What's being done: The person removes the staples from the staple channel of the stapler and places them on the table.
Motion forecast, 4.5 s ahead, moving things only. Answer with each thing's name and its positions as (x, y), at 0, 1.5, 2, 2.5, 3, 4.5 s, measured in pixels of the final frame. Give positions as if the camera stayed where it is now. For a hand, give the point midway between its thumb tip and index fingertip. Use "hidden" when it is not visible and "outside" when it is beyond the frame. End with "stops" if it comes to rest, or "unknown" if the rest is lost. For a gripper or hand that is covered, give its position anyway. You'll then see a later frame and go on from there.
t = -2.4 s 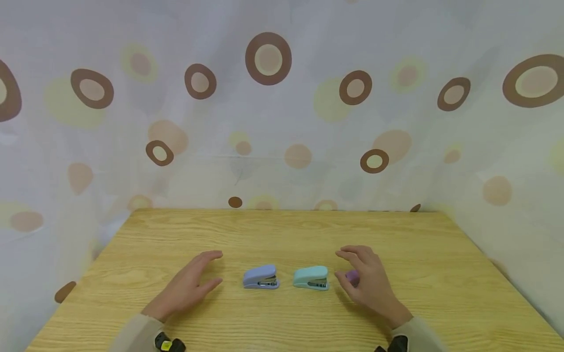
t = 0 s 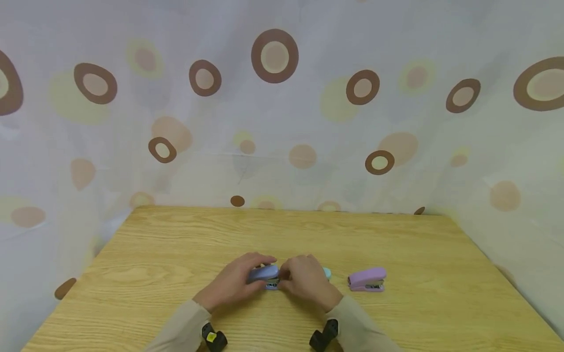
blue stapler: (264, 277) (262, 279) (261, 278) (256, 279) (250, 280) (249, 279)
left hand: (278, 268) (266, 264) (265, 264) (251, 269) (244, 273) (247, 271)

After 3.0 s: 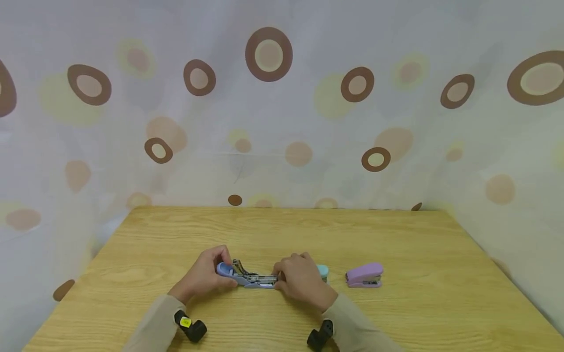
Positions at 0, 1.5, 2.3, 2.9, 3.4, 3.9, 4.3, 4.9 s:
blue stapler: (248, 279) (247, 277) (247, 278) (247, 278) (249, 278) (237, 271) stops
silver staple strip: hidden hidden (277, 300) (275, 330) stops
left hand: (242, 271) (245, 269) (244, 271) (243, 270) (247, 267) (254, 254) (278, 242) (310, 261)
right hand: (280, 277) (276, 272) (277, 300) (276, 320) (288, 305) (319, 271) (329, 263) (328, 268)

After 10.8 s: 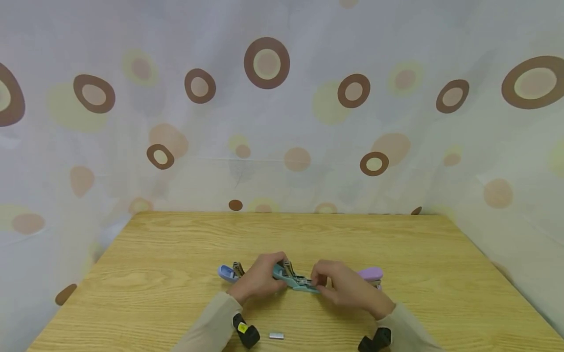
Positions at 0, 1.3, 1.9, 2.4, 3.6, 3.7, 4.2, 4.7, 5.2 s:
silver staple strip: (310, 283) (295, 336) stops
left hand: (294, 274) (294, 273) (303, 262) (323, 255) (378, 271) (379, 272) (383, 275) (375, 269) (356, 270)
right hand: (319, 282) (299, 327) (332, 295) (360, 266) (376, 281) stops

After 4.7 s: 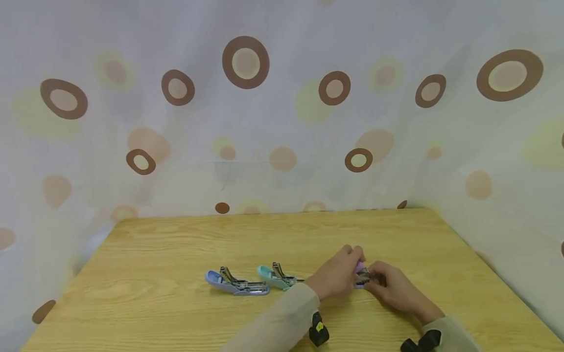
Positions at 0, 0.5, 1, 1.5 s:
purple stapler: (360, 276) (350, 278) (346, 280) (347, 283)
left hand: (363, 265) (344, 267) (338, 271) (345, 273)

